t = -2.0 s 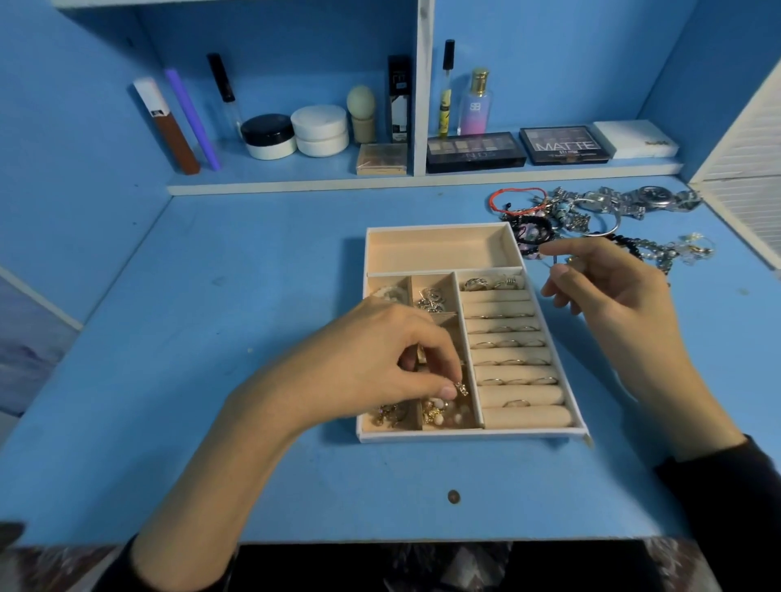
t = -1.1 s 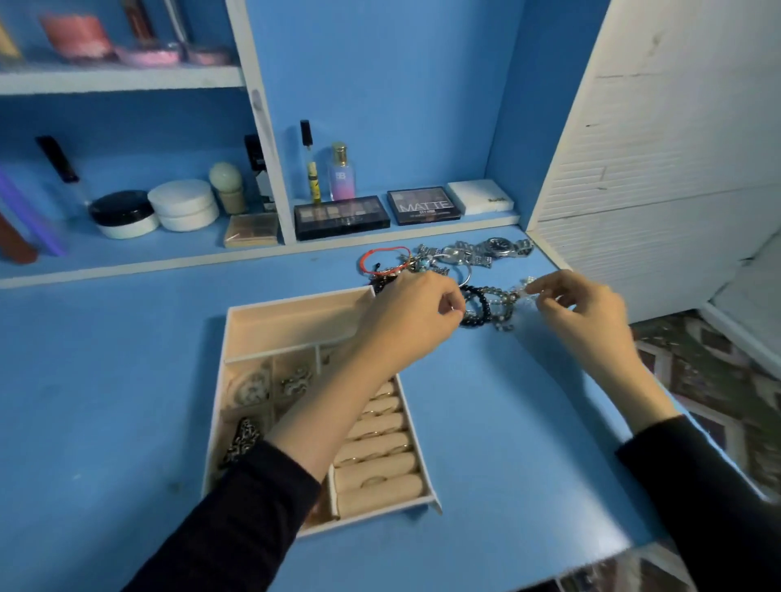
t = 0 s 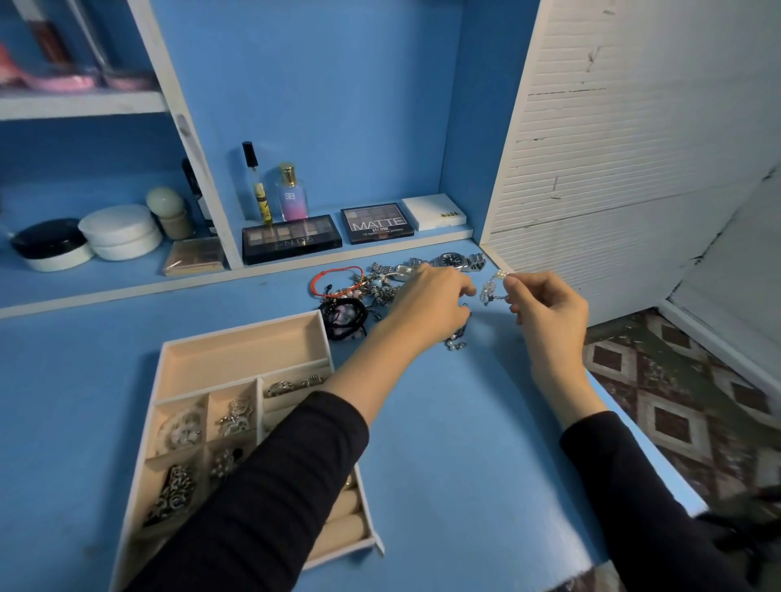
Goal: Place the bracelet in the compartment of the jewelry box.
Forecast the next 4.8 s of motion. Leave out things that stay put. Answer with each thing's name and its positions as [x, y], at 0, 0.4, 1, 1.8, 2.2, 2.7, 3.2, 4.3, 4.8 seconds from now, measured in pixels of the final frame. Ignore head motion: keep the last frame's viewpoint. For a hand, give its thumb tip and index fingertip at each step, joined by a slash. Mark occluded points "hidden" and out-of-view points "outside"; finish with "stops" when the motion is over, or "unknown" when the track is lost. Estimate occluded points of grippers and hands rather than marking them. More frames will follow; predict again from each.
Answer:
clear and lilac bead bracelet: [488, 294] [486, 292] [470, 307] [187, 403] [178, 470] [159, 585] [171, 578] stops
small white pearl bracelet: [498, 281] [498, 283] [478, 296] [245, 403] [214, 425] [217, 432] [216, 422] [162, 568] [162, 568]
left hand: [467, 303]/[472, 284] [497, 305]/[487, 283] [469, 300]/[467, 301] [178, 400]/[177, 394] [163, 467]/[154, 459] [161, 591]/[164, 585] [157, 401]/[165, 379] [175, 374]/[185, 355] [363, 319]/[378, 319]
right hand: [508, 277]/[507, 280] [505, 279]/[505, 282] [484, 289]/[485, 303] [250, 387]/[253, 400] [223, 404]/[225, 421] [221, 412]/[226, 429] [220, 406]/[208, 415] [178, 494]/[176, 487] [420, 335]/[418, 326]

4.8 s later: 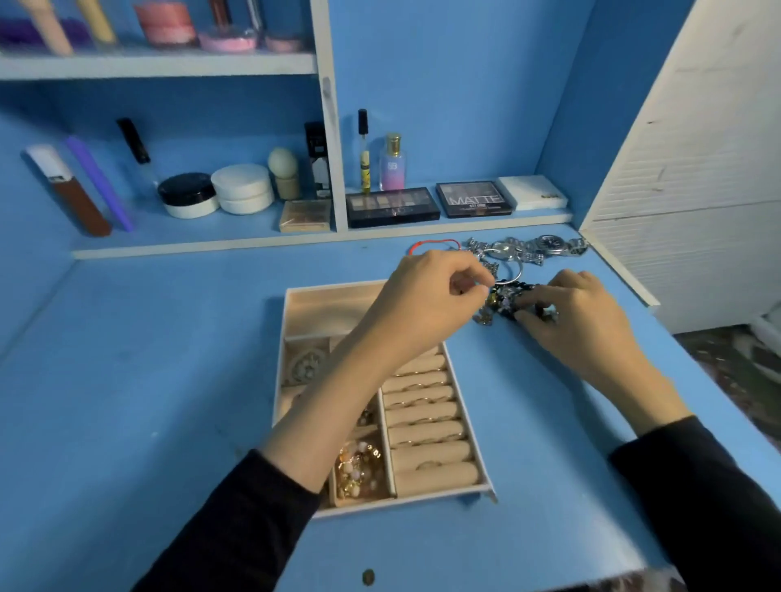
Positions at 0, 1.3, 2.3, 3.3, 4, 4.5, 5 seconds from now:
black bead bracelet: [517, 300] [552, 273] [490, 278] [403, 305] [408, 302] [403, 298] [304, 334]
thin silver chain bracelet: [484, 315] [511, 309] [442, 261] [356, 351] [342, 284] [356, 351] [351, 362]
left hand: [487, 284]/[502, 285] [520, 304]/[507, 294] [442, 251]/[445, 241] [356, 363]/[359, 348] [346, 285]/[345, 273] [358, 343]/[358, 336] [264, 291]/[269, 270]
right hand: [522, 311]/[520, 302] [587, 249]/[581, 254] [515, 256]/[513, 262] [430, 280]/[424, 286] [434, 277]/[428, 281] [430, 271]/[424, 276] [317, 298]/[318, 308]

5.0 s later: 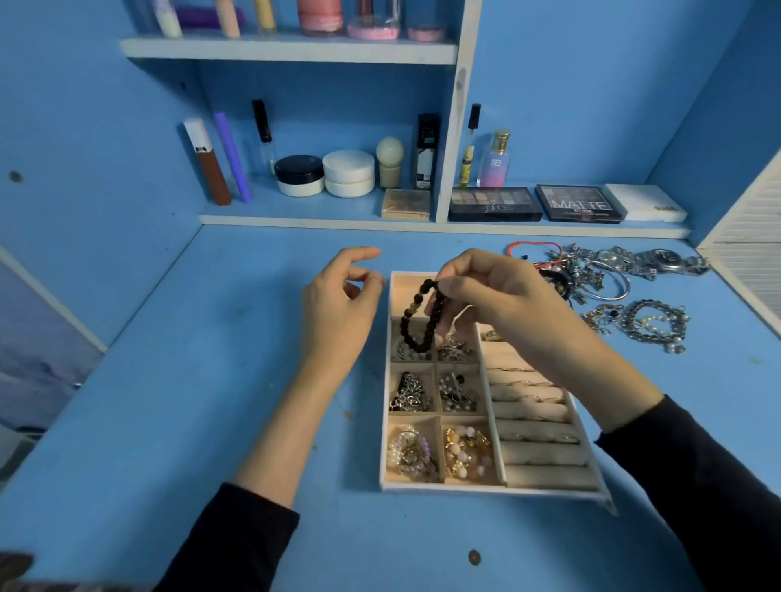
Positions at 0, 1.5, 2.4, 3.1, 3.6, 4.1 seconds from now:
black bead bracelet: [422, 316] [404, 346] [412, 344] stops
gray bead bracelet: [653, 321] [653, 321] [653, 321] [649, 322] [668, 307] [669, 297]
left hand: [377, 272]/[383, 252] [376, 270]/[384, 257] [384, 275]/[393, 261] [618, 282]/[631, 284] [604, 289]/[621, 291] [643, 307]/[639, 286]
right hand: [439, 283]/[441, 292] [417, 342]/[398, 346] [454, 325]/[442, 315] [660, 340]/[642, 328] [684, 291]/[682, 295] [689, 279]/[688, 281]

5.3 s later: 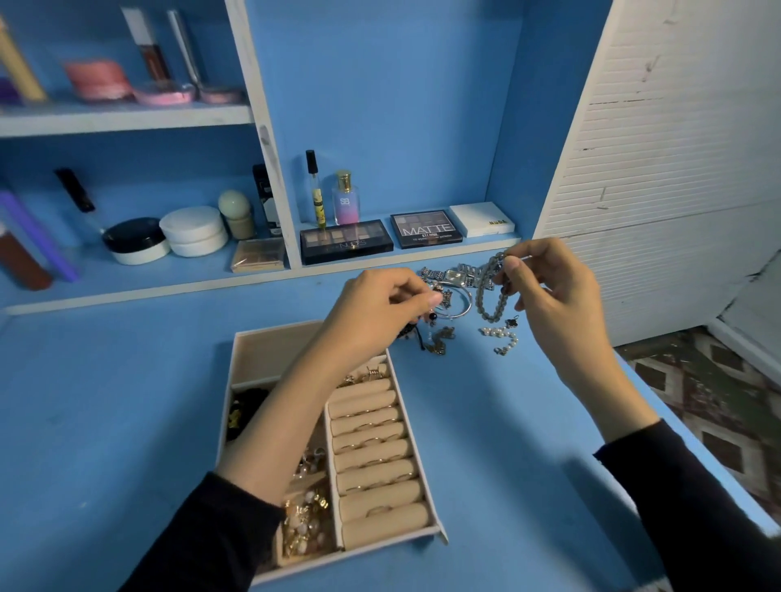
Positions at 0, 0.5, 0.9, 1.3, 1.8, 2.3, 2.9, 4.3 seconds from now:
gray bead bracelet: [493, 289] [405, 323] [330, 352] [312, 357] [277, 373] [277, 378] [290, 402] hidden
thin chain with black charm: [433, 317] [343, 357] [296, 442] [300, 442] [298, 446] [298, 446] [298, 446] hidden
left hand: [444, 293]/[442, 302] [351, 336]/[351, 338] [307, 416]/[304, 423] [296, 431]/[307, 419] [252, 443]/[257, 402] [248, 435]/[259, 408] [269, 399]/[281, 383] [444, 326]/[455, 319]
right hand: [509, 257]/[507, 261] [423, 288]/[422, 293] [347, 312]/[347, 314] [330, 318]/[327, 319] [296, 338]/[290, 339] [287, 352]/[281, 347] [304, 395]/[286, 394] [529, 320]/[510, 312]

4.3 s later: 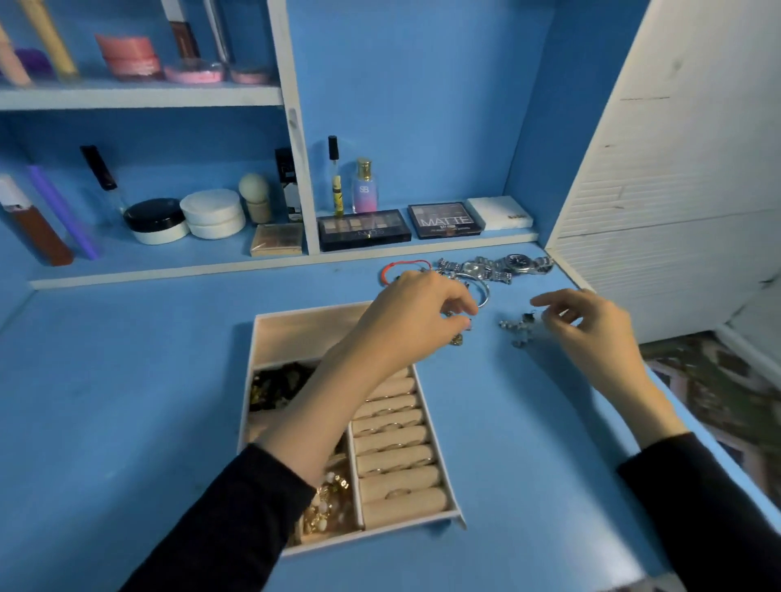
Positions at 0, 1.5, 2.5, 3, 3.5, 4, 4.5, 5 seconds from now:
pearl bracelet with black clover: [520, 328] [523, 305] [442, 285] [324, 400] [323, 433] stops
gold chain bracelet: [456, 337] [463, 325] [391, 269] [282, 343] [277, 401] [280, 444] stops
left hand: [467, 316]/[478, 309] [463, 325]/[457, 326] [383, 246]/[382, 251] [267, 306]/[264, 315] [262, 379]/[259, 386] [276, 420]/[271, 431] [278, 394]/[290, 395] [279, 382]/[304, 359]
right hand: [550, 314]/[531, 306] [527, 271]/[529, 277] [449, 273]/[449, 276] [321, 384]/[321, 387] [318, 399]/[305, 396] [329, 376]/[318, 378] [338, 382]/[323, 382] [328, 394]/[314, 388]

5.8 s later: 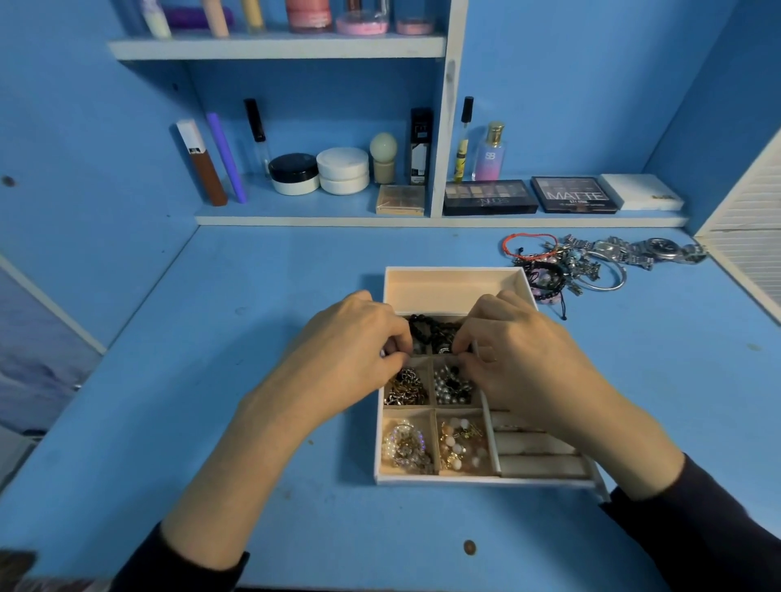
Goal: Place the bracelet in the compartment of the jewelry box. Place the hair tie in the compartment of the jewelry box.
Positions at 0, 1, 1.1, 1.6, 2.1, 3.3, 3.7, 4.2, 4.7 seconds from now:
black cord bracelet: [544, 278] [566, 282] [566, 284] [557, 227] [463, 261] [414, 287] stops
black hair tie: [545, 286] [545, 286] [545, 286] [545, 286] [550, 292] [428, 295] [417, 296] [408, 295] [398, 293]
left hand: [413, 344]/[419, 349] [566, 280]/[560, 283] [568, 280]/[561, 282] [561, 213]/[550, 211] [447, 248]/[448, 238] [368, 245]/[376, 235] [371, 251]/[381, 243] [449, 245]/[458, 239] [530, 237]/[542, 241]
right hand: [465, 359]/[459, 354] [600, 288]/[590, 278] [598, 290]/[592, 279] [566, 263]/[578, 286] [564, 279]/[577, 297] [449, 279]/[459, 294] [435, 284]/[441, 296] [566, 271]/[569, 276] [555, 287]/[575, 310]

